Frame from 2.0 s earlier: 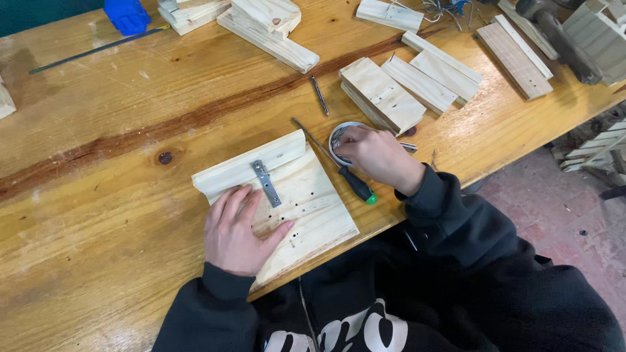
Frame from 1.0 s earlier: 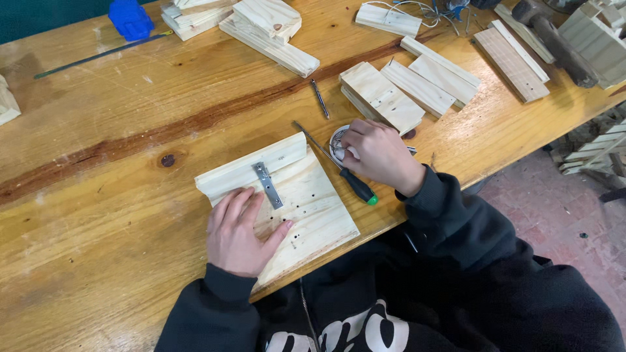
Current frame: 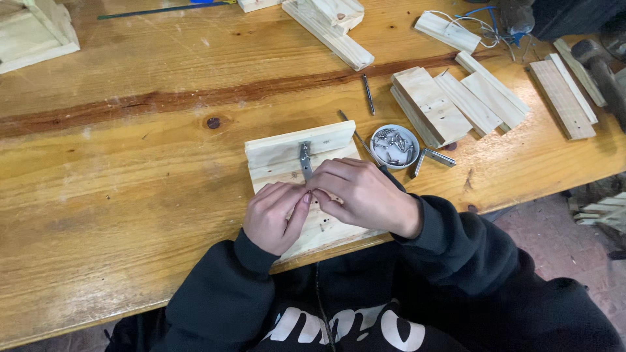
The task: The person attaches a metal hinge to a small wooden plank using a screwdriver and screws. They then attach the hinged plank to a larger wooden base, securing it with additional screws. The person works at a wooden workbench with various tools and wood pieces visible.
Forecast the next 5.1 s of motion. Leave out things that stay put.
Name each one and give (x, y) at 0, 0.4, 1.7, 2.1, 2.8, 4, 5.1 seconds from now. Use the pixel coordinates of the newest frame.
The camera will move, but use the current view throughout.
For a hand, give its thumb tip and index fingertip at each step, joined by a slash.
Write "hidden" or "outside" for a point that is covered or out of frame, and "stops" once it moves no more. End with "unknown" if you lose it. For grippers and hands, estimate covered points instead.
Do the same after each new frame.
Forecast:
screwdriver with black and green handle: (382, 168) (382, 168) (382, 168) (382, 168) (382, 168) (419, 141) (324, 109)
small metal screw: hidden (304, 187) hidden (303, 167) stops
left hand: (307, 195)/(312, 196) (304, 189)/(303, 189) (301, 193)/(291, 181) (301, 193)/(291, 182) (303, 193)/(291, 181) (317, 205)/(302, 176) (319, 205)/(303, 173)
right hand: (316, 188)/(316, 194) (312, 189)/(307, 186) (310, 162)/(311, 165) (309, 162)/(306, 169) (327, 163)/(329, 156) (437, 140)/(494, 116) (328, 91)/(335, 45)

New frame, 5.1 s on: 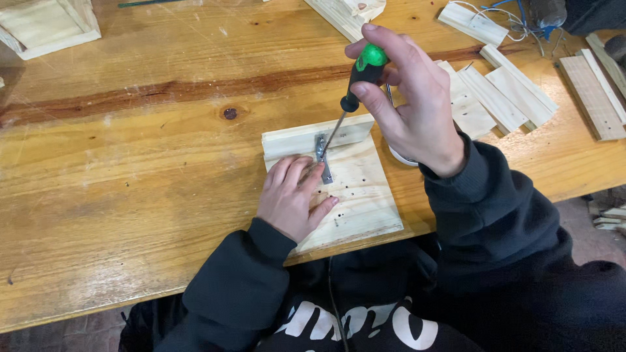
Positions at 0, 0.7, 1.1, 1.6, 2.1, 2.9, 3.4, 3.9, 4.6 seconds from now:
screwdriver with black and green handle: (351, 101) (341, 89) (350, 97) (375, 99) (367, 98) (359, 101) (361, 98) (357, 104) (359, 106)
right hand: (356, 81)/(367, 33) (325, 77)/(345, 19) (349, 84)/(367, 31) (363, 89)/(414, 41) (362, 81)/(408, 45) (346, 85)/(385, 41) (352, 82)/(391, 37) (365, 97)/(382, 52) (355, 86)/(389, 50)

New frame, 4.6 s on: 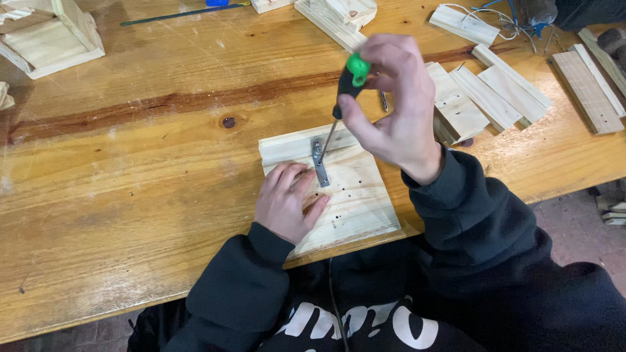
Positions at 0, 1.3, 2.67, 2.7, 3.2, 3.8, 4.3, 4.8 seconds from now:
wooden base with attached plank and metal bracket: (326, 187) (326, 187) (324, 168) (324, 167) (324, 160) (317, 145) (314, 134) (309, 132)
screwdriver with black and green handle: (340, 110) (342, 103) (413, 143) (410, 145) (386, 162) (386, 163) (385, 163) (382, 158)
small metal screw: (320, 163) (321, 162) (324, 126) stops
left hand: (327, 195)/(314, 172) (337, 250)/(319, 176) (331, 229)/(318, 186) (330, 227)/(317, 186) (333, 218)/(316, 183) (327, 202)/(307, 173) (323, 189)/(306, 165) (360, 192)/(361, 173)
right hand: (338, 92)/(367, 57) (347, 91)/(368, 51) (418, 157)/(453, 157) (413, 159)/(444, 161) (390, 179)/(407, 172) (391, 178)/(406, 175) (391, 178)/(406, 172) (449, 130)/(487, 107)

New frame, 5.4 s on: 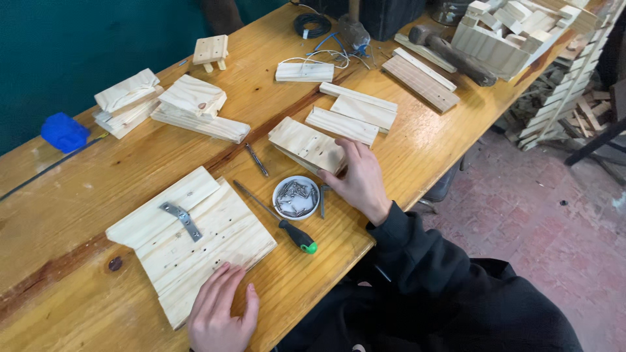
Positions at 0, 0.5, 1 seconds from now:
small wooden plank with drilled holes: (308, 145) (241, 246) (239, 292)
left hand: (246, 281)/(244, 269) (228, 302)/(163, 285) (236, 324)/(188, 290)
right hand: (320, 172)/(336, 142) (283, 263)/(272, 209) (276, 292)/(249, 262)

